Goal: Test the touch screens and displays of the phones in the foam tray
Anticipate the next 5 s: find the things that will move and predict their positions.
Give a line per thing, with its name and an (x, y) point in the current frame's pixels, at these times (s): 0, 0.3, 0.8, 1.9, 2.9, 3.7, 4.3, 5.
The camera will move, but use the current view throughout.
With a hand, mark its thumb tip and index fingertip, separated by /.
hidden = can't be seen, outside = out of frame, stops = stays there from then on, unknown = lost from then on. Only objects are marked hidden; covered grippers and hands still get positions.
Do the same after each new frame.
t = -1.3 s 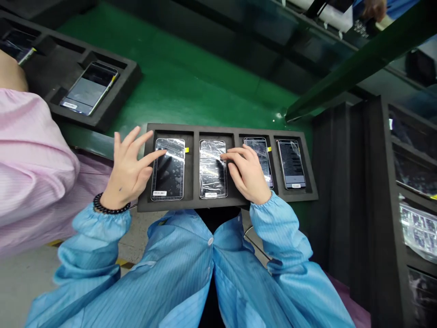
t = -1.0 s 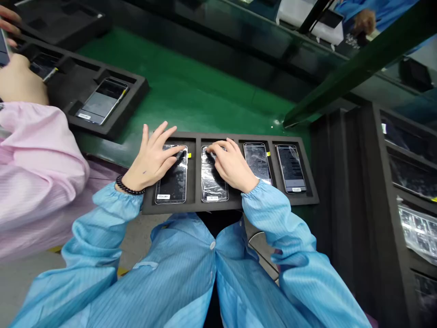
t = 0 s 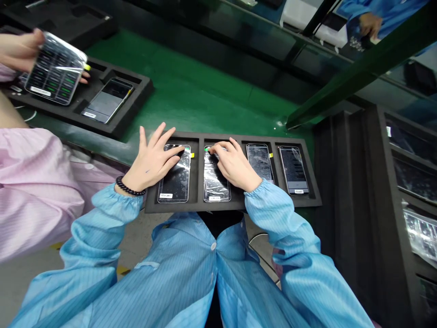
left hand: (179, 157)/(184, 149) (170, 157)/(173, 150) (170, 158)/(172, 150) (168, 186)/(168, 170) (167, 197)/(164, 178) (170, 213)/(167, 190) (160, 213)/(162, 202) (154, 217)/(172, 205)
right hand: (223, 159)/(210, 155) (232, 159)/(218, 155) (239, 158)/(227, 153) (238, 175)/(225, 167) (241, 185)/(226, 174) (242, 201)/(225, 190) (242, 209)/(232, 209) (245, 205)/(229, 205)

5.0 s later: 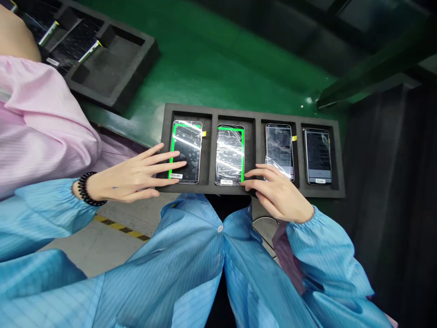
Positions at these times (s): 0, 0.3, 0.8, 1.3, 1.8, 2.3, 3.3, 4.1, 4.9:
left hand: (163, 194)/(181, 184) (169, 197)/(190, 184) (178, 198)/(200, 184) (182, 201)/(205, 185) (178, 190)/(199, 178) (183, 166)/(197, 156) (190, 132)/(199, 126) (176, 195)/(167, 150) (180, 150)/(175, 116)
right hand: (260, 191)/(241, 189) (259, 191)/(241, 189) (248, 192)/(231, 191) (234, 194)/(218, 193) (233, 190)/(215, 187) (233, 166)/(218, 165) (233, 134)/(220, 132) (249, 189)/(247, 173) (238, 179)/(231, 172)

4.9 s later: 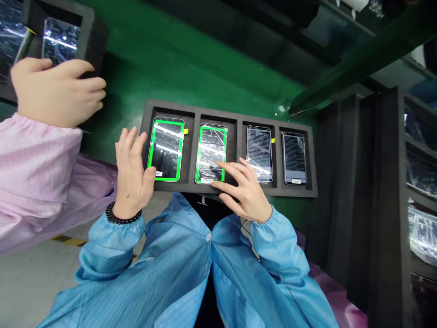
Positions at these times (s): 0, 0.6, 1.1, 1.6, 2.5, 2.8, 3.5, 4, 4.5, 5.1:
right hand: (220, 192)/(213, 184) (230, 182)/(222, 182) (235, 150)/(226, 153) (227, 128)/(228, 131) (212, 184)/(198, 185) (234, 174)/(217, 172) (193, 133)/(174, 126) (182, 121)/(162, 117) (169, 177)/(148, 180) (170, 171)/(145, 172)

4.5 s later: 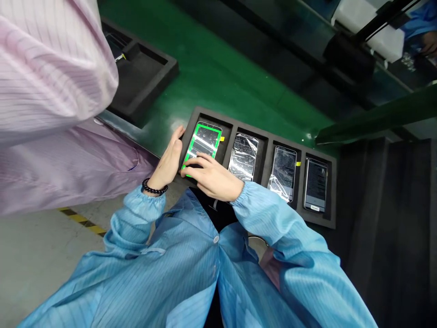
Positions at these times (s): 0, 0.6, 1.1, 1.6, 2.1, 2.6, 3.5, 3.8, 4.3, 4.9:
clear plastic phone film: (243, 158) (243, 158) (243, 158) (243, 158) (243, 158) (245, 166) (241, 169) (240, 168) (239, 170) (240, 173)
right hand: (200, 178)/(182, 177) (204, 174)/(183, 170) (234, 180)/(215, 178) (273, 159)/(259, 146) (267, 158)/(254, 144) (264, 167)/(249, 153) (258, 179)/(241, 165) (256, 182)/(238, 167) (254, 189)/(234, 171) (249, 199)/(228, 181)

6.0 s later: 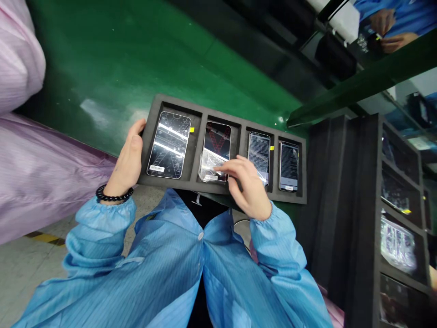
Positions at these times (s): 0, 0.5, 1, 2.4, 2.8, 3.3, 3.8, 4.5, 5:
clear plastic phone film: (212, 164) (210, 163) (209, 159) (215, 151) stops
right hand: (231, 180)/(216, 171) (197, 179)/(207, 173) (203, 168)/(207, 172) (220, 179)/(206, 175) (221, 175)/(207, 172) (217, 186)/(204, 186) (219, 182)/(204, 181) (222, 177)/(206, 175) (223, 181)/(208, 181)

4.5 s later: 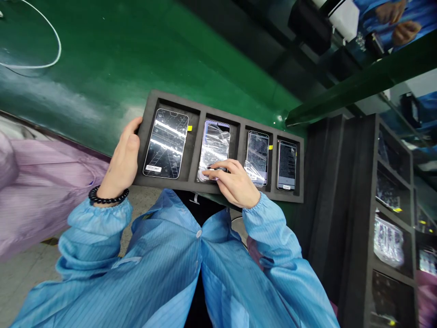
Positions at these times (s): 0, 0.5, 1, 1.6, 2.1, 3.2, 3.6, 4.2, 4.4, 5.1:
right hand: (221, 177)/(204, 174) (222, 181)/(207, 181) (221, 180)/(204, 178) (221, 178)/(204, 176) (225, 169)/(208, 167) (233, 150)/(222, 150) (237, 145)/(225, 144) (239, 139)/(228, 138) (240, 139)/(228, 138) (237, 146)/(226, 133)

